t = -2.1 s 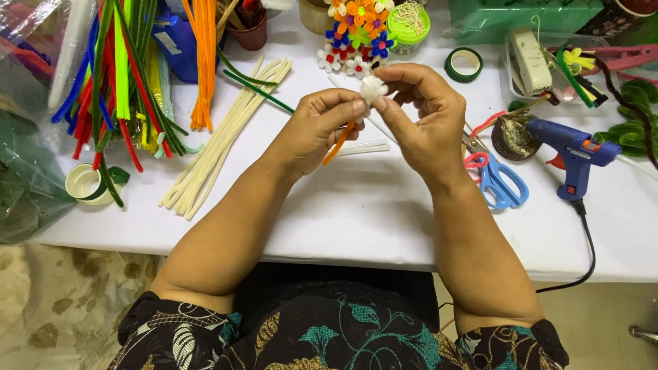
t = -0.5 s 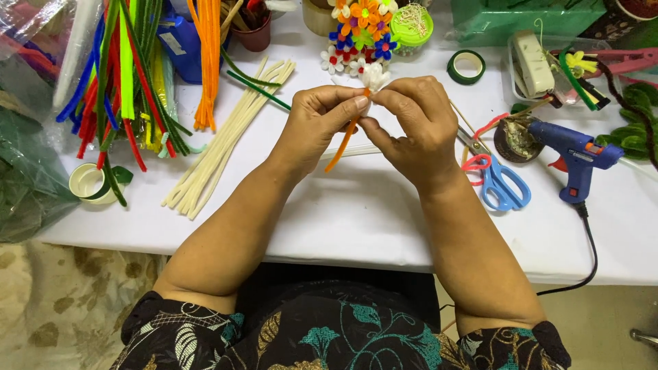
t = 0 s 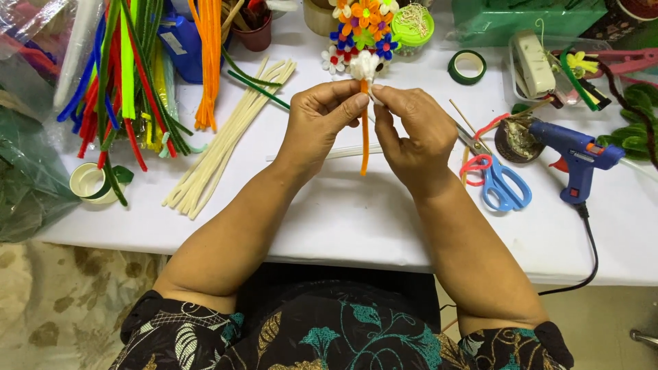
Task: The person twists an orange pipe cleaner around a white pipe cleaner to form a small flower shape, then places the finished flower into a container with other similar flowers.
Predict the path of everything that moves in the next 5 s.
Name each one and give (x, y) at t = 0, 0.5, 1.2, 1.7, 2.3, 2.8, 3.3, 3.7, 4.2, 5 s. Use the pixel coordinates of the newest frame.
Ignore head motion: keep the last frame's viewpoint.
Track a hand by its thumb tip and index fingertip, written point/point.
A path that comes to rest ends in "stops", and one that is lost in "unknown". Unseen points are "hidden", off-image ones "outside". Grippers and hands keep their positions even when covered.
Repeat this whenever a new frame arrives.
white pipe cleaner flower with orange stem: (364, 70) (354, 77) (377, 101) (394, 118) (372, 94) (396, 149) (371, 84) (367, 80) (375, 87) (376, 89)
left hand: (369, 95)/(369, 84) (361, 89)/(367, 89) (379, 112)/(373, 111) (380, 126)/(386, 127) (360, 101)/(362, 107) (385, 145)/(388, 148) (363, 95)/(367, 99) (355, 95)/(360, 101) (360, 95)/(363, 98) (371, 99)/(373, 84)
right hand: (378, 97)/(369, 88) (380, 93)/(377, 91) (377, 108)/(379, 109) (389, 102)/(387, 100) (378, 98)/(373, 113) (387, 132)/(392, 133) (371, 96)/(371, 98) (364, 109)/(360, 93) (371, 97)/(370, 106) (377, 93)/(375, 98)

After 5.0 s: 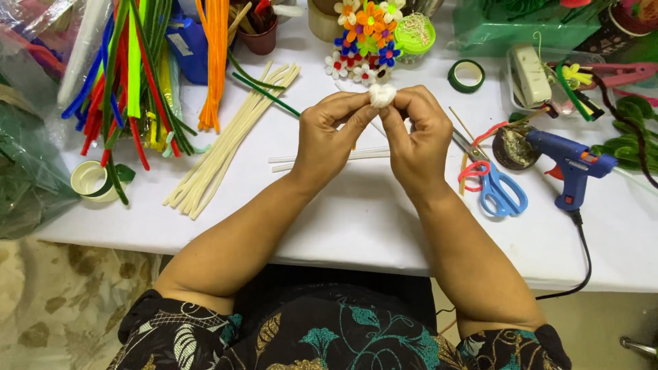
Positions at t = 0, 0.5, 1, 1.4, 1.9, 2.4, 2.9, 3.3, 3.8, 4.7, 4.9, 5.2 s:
white pipe cleaner flower with orange stem: (381, 96) (383, 111) (380, 112) (379, 113) (377, 114) (380, 126) (374, 107) (374, 104) (380, 116) (374, 109) stops
left hand: (377, 105)/(378, 91) (375, 105)/(381, 103) (372, 102)/(379, 104) (371, 102)/(378, 104) (369, 104)/(377, 106) (374, 112)/(382, 117) (366, 97)/(371, 102) (369, 101)/(373, 104) (379, 116)/(380, 111) (374, 106)/(368, 114) (370, 100)/(364, 111) (374, 111)/(368, 121)
right hand: (383, 99)/(380, 104) (394, 106)/(386, 109) (387, 101)/(386, 107) (389, 97)/(385, 111) (384, 101)/(389, 101) (389, 102)/(385, 120) (377, 111)/(378, 128) (378, 110)/(377, 127) (391, 106)/(388, 123) (381, 118)/(382, 129) (381, 108)/(395, 96) (380, 105)/(381, 113)

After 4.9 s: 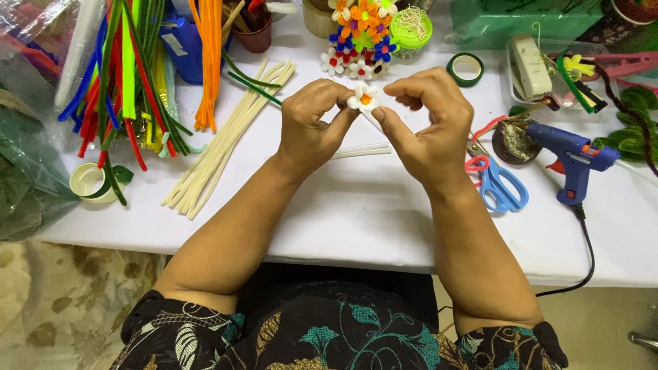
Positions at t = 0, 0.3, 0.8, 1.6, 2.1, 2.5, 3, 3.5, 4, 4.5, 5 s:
white pipe cleaner flower with orange stem: (365, 99) (369, 102) (373, 103) (375, 116) (373, 116) (371, 117) (370, 121) (365, 108) (368, 115) (375, 124) (369, 121)
left hand: (363, 96)/(357, 107) (367, 107)/(362, 117) (366, 108)/(369, 112) (370, 110)/(379, 118) (369, 108)/(374, 118) (370, 117)/(380, 113) (368, 115)/(381, 122) (359, 104)/(369, 101) (363, 108)/(372, 109) (372, 116)/(380, 117) (367, 115)/(376, 115)
right hand: (374, 103)/(387, 91) (372, 100)/(373, 109) (367, 110)/(374, 115) (385, 98)/(382, 97) (391, 100)/(386, 94) (382, 115)/(384, 103) (380, 115)/(383, 112) (370, 116)/(373, 120) (372, 124)/(375, 127) (386, 111)/(387, 122) (382, 109)/(385, 123)

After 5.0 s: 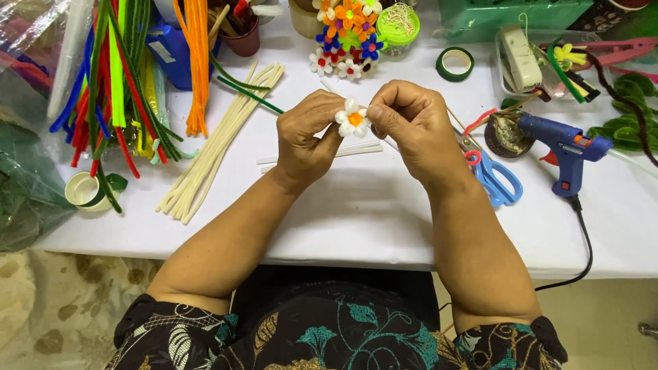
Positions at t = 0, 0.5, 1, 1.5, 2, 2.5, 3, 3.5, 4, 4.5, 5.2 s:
white pipe cleaner flower with orange stem: (354, 119) (351, 113) (350, 119) (348, 110) (358, 111) (360, 108) (383, 92) (362, 93) (349, 83) (344, 86) (344, 88)
left hand: (351, 114)/(360, 113) (347, 109)/(360, 108) (348, 116)/(361, 113) (344, 106)/(351, 101) (353, 106)/(363, 101) (352, 101)/(359, 98) (348, 98)/(344, 83) (359, 106)/(359, 94) (354, 98)/(351, 97) (358, 93)/(354, 92) (352, 100)/(352, 98)
right hand: (367, 107)/(371, 121) (362, 114)/(365, 100) (363, 115)/(365, 108) (373, 107)/(370, 105) (361, 107)/(365, 115) (358, 107)/(365, 114) (385, 90)/(382, 96) (374, 89)/(368, 101) (347, 109)/(353, 101) (356, 103)/(352, 108) (359, 104)/(355, 110)

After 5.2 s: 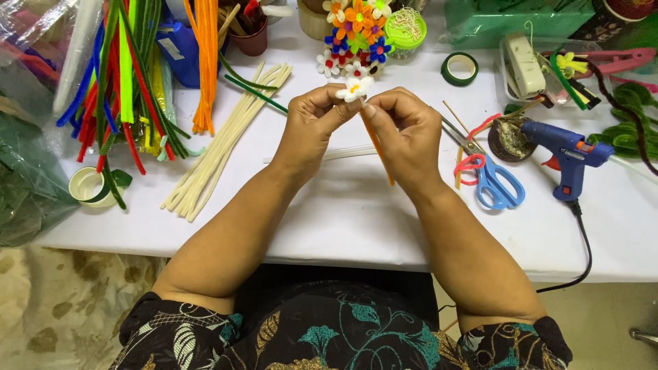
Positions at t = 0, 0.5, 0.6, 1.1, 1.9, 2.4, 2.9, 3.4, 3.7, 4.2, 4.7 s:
white pipe cleaner flower with orange stem: (355, 89) (348, 87) (349, 87) (359, 95) (357, 96) (354, 103) (357, 105) (357, 93) (342, 77) (289, 54) (280, 68)
left hand: (362, 101)/(362, 100) (356, 96)/(358, 96) (356, 96)/(356, 100) (365, 105)/(360, 108) (360, 108)/(352, 113) (365, 114)/(361, 121) (364, 120)/(363, 116) (364, 106)/(363, 107) (346, 87)/(357, 93) (308, 64)/(323, 69) (315, 71)/(323, 59)
right hand: (370, 105)/(366, 111) (374, 105)/(380, 100) (362, 110)/(372, 101) (359, 118)/(358, 120) (362, 108)/(362, 116) (360, 116)/(355, 122) (366, 118)/(353, 120) (361, 111)/(361, 116) (343, 120)/(343, 123) (348, 112)/(347, 120) (352, 110)/(352, 101)

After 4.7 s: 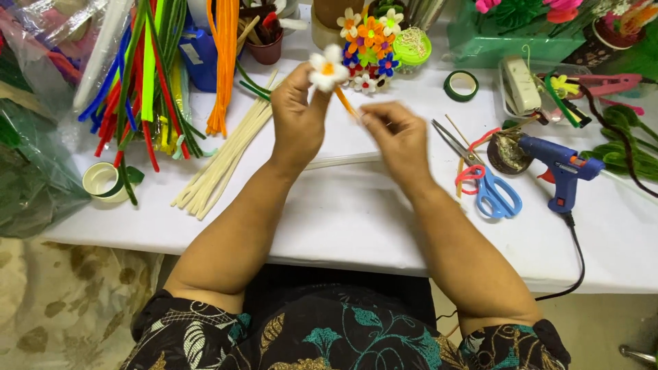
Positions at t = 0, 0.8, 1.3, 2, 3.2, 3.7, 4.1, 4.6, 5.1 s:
white pipe cleaner flower with orange stem: (328, 70) (394, 128) (472, 27) outside outside stops
left hand: (334, 79)/(341, 69) (380, 120)/(378, 118) (330, 80)/(279, 33) (352, 123)/(295, 98) (324, 80)/(261, 36) (312, 46)/(250, 0) (310, 71)/(248, 26) (314, 72)/(253, 25) (317, 75)/(253, 28)
right hand: (363, 118)/(363, 109) (392, 118)/(392, 118) (476, 25)/(468, 27) outside outside (338, 74)/(332, 43) (334, 64)/(341, 18) (333, 69)/(345, 17) (339, 57)/(365, 7)

